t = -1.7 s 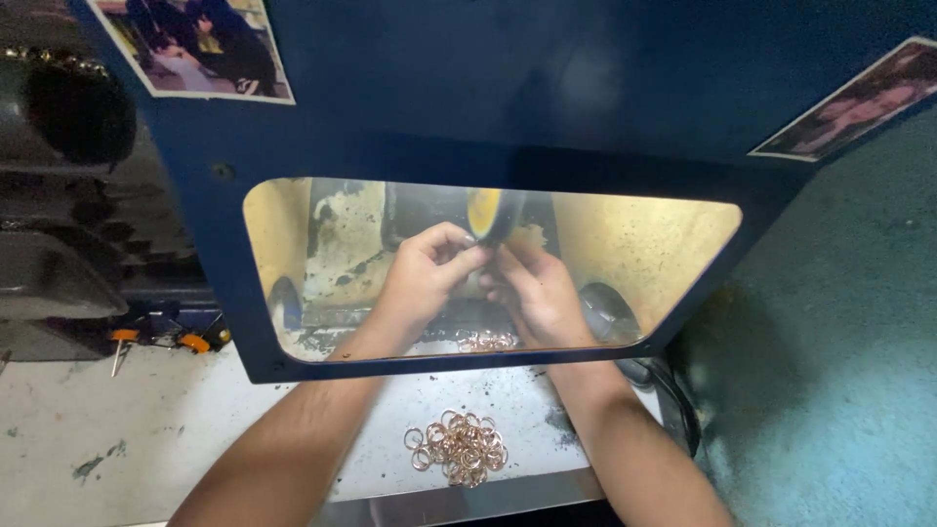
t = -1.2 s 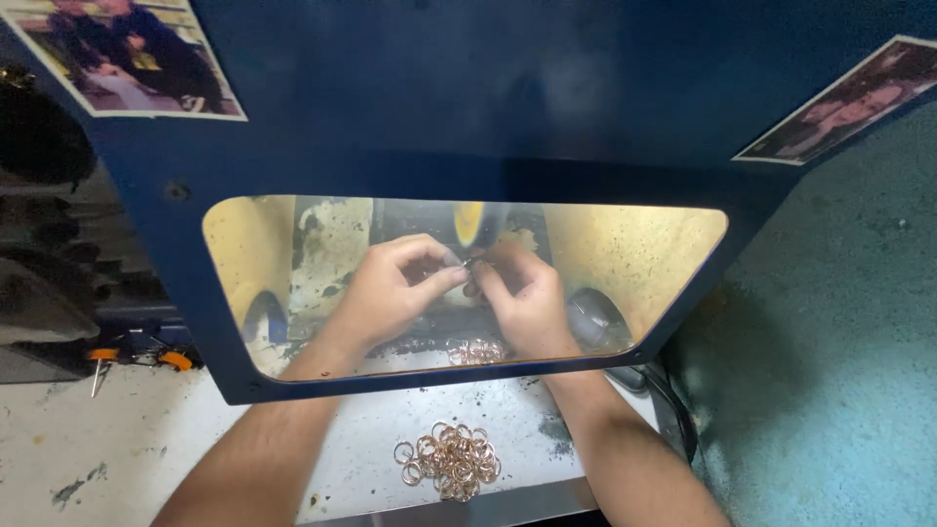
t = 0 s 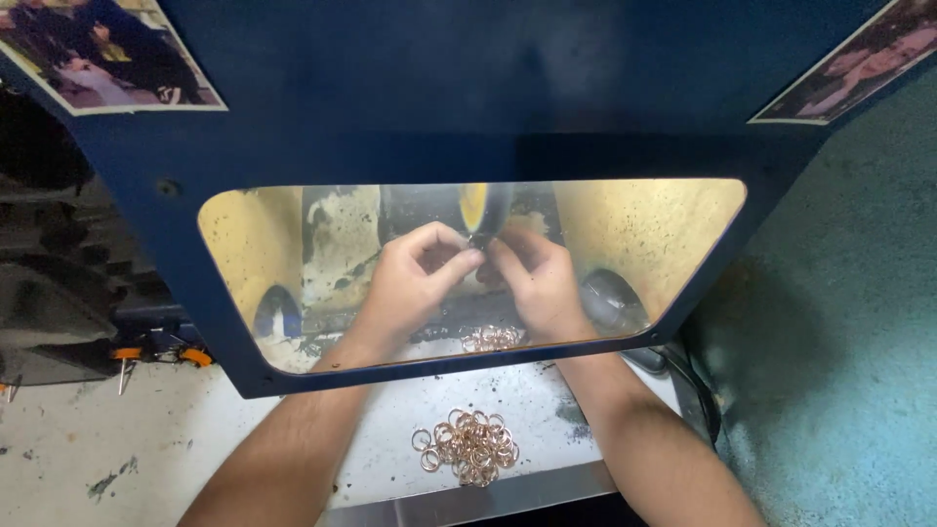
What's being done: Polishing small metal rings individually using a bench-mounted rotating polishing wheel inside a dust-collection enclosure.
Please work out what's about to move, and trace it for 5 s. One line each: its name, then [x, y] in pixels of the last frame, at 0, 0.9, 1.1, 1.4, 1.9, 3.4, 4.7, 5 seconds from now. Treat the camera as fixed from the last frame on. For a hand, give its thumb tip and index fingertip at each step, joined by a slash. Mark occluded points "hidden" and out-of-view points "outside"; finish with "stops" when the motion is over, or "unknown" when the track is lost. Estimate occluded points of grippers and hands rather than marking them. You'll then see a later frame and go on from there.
small metal ring: [480, 244] [480, 253] [480, 243] [475, 246] [476, 239] [482, 243] [483, 268] [484, 255]
left hand: [482, 250]/[476, 252] [475, 255]/[469, 248] [479, 250]/[473, 248] [478, 252]/[466, 249] [477, 244]/[474, 244] [476, 246]/[473, 245] [482, 275]/[482, 267] [480, 264]/[485, 261]
right hand: [482, 238]/[478, 237] [483, 254]/[483, 244] [482, 248]/[478, 246] [478, 247]/[475, 248] [477, 245]/[473, 246] [485, 245]/[484, 241] [479, 277]/[489, 273] [488, 259]/[489, 247]

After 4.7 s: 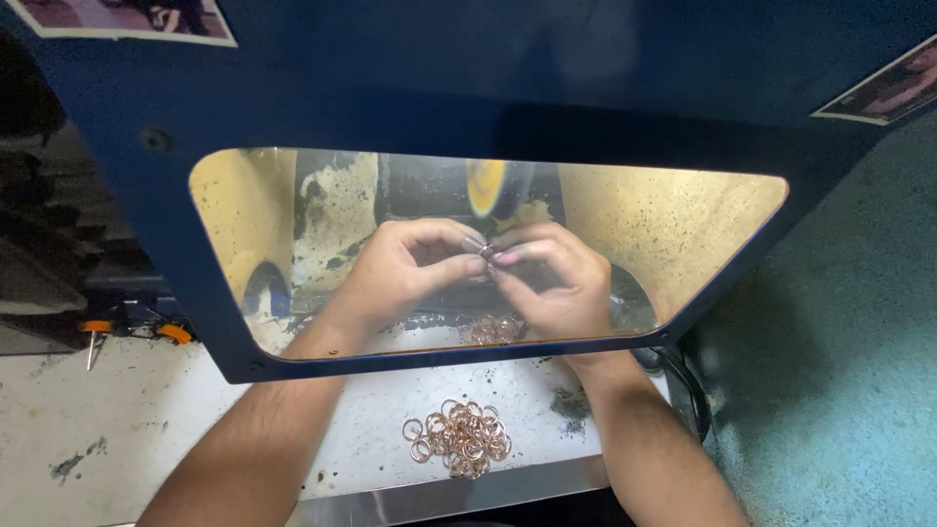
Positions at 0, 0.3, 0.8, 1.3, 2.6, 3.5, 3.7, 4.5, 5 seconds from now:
small metal ring: [488, 253] [487, 240] [479, 233] [482, 223] [483, 222] [484, 237] [487, 227] stops
left hand: [486, 261]/[486, 252] [484, 250]/[488, 246] [479, 236]/[474, 228] [483, 229]/[482, 225] [486, 227]/[480, 226] [482, 242]/[476, 234] [484, 223]/[479, 223] stops
right hand: [483, 263]/[494, 259] [491, 245]/[492, 232] [484, 232]/[482, 222] [484, 227]/[479, 228] [480, 222]/[473, 222] [487, 235]/[487, 228] [486, 226]/[481, 220] [484, 218]/[477, 212] [491, 233]/[487, 226]

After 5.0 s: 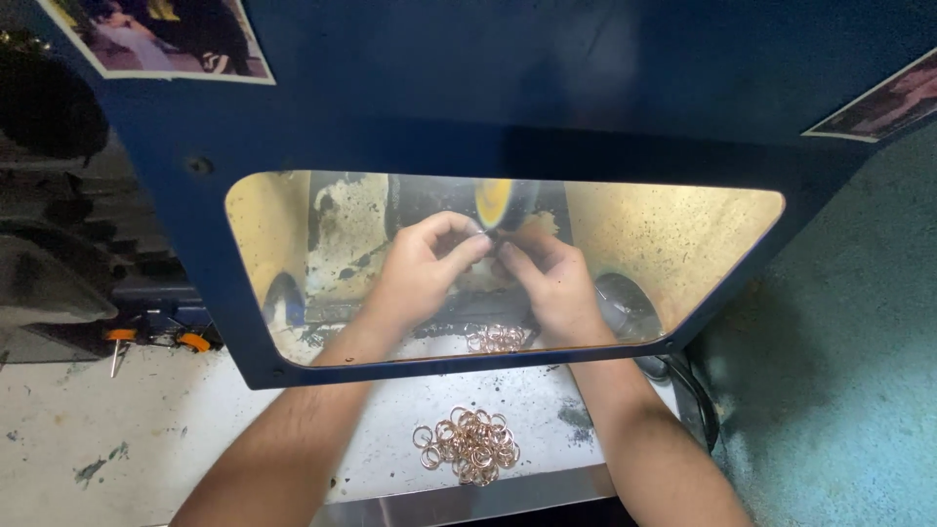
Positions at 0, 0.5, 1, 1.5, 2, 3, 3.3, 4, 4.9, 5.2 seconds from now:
small metal ring: [493, 237] [465, 228] [450, 227] [432, 204] [442, 214] [492, 260] [486, 253] [496, 237] stops
green polishing compound bar: hidden hidden hidden [492, 246] [527, 246] [484, 279] stops
left hand: [488, 236]/[485, 234] [466, 231]/[466, 228] [453, 231]/[454, 222] [433, 206]/[431, 192] [441, 217]/[435, 201] [485, 263]/[485, 253] [492, 258]/[493, 252] [490, 243]/[490, 237] [485, 241]/[493, 240] [487, 244]/[494, 244]
right hand: [495, 245]/[492, 237] [476, 253]/[477, 230] [472, 262]/[478, 239] [469, 255]/[496, 229] [500, 247]/[521, 229] [500, 259]/[497, 252] [494, 266]/[496, 251] [498, 239]/[503, 234] stops

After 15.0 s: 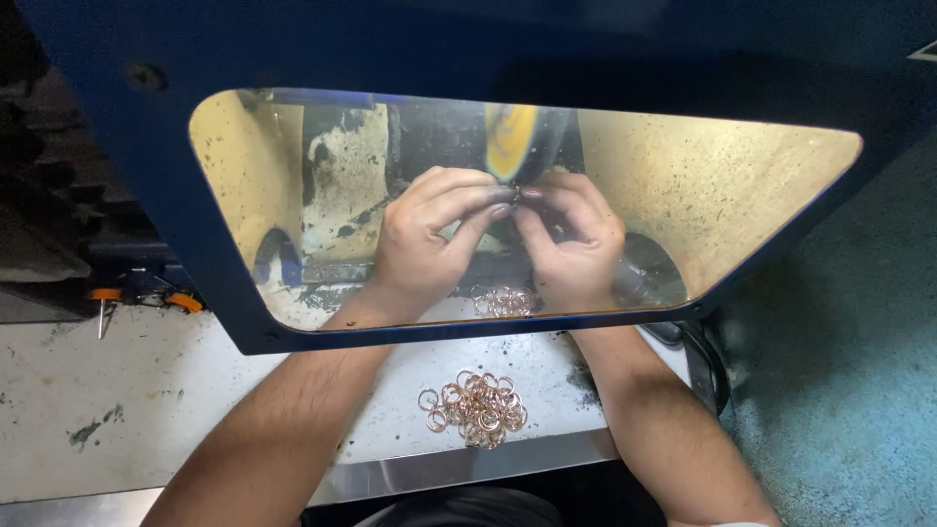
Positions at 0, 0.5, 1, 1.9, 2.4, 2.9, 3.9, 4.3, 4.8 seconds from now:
left hand: [503, 199]/[510, 196] [506, 203]/[510, 202] [502, 201]/[496, 208] [487, 198]/[480, 208] stops
right hand: [518, 197]/[522, 190] [527, 200]/[527, 193] [508, 205]/[513, 199] [469, 374]/[463, 375] [460, 342]/[465, 349] [474, 335]/[464, 342] [457, 336]/[432, 332] [465, 330]/[432, 325] [473, 333]/[461, 340]

